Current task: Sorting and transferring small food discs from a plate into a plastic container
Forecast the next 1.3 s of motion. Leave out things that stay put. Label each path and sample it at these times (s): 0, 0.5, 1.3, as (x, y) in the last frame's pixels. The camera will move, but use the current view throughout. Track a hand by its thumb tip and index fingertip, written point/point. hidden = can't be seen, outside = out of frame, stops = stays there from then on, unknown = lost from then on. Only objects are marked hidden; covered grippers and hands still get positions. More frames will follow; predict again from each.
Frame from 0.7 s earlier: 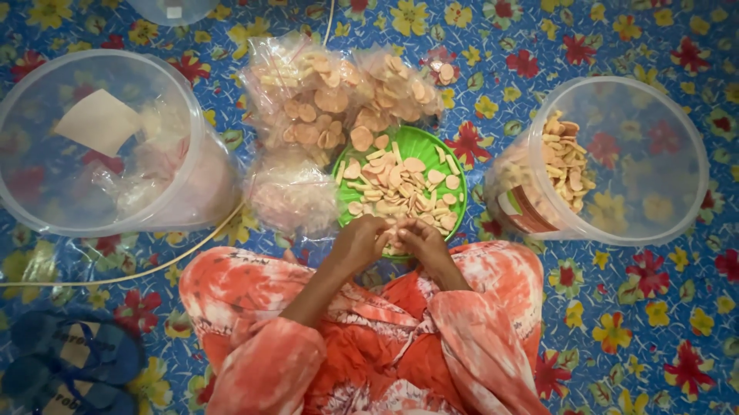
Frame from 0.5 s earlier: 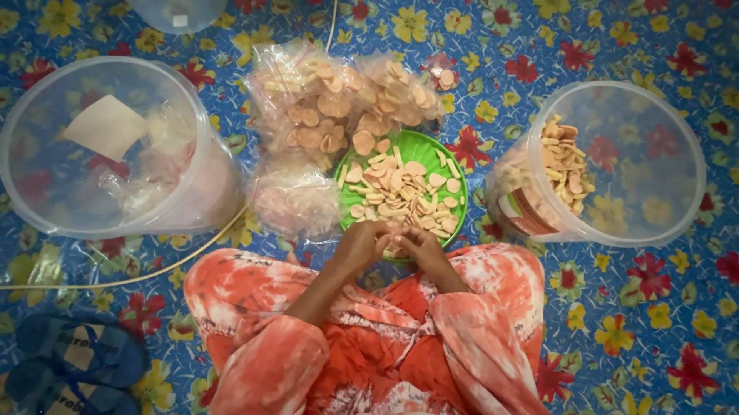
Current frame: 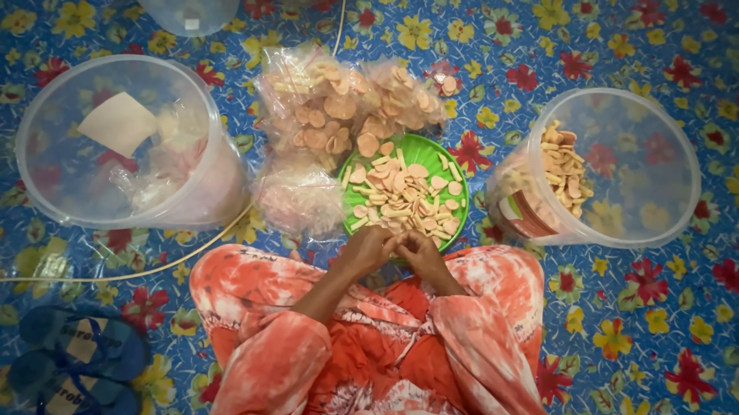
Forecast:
left hand: (400, 240)/(394, 248) (394, 235)/(384, 235) (387, 220)/(393, 210)
right hand: (392, 247)/(394, 244) (404, 234)/(412, 233) (407, 236)/(402, 232)

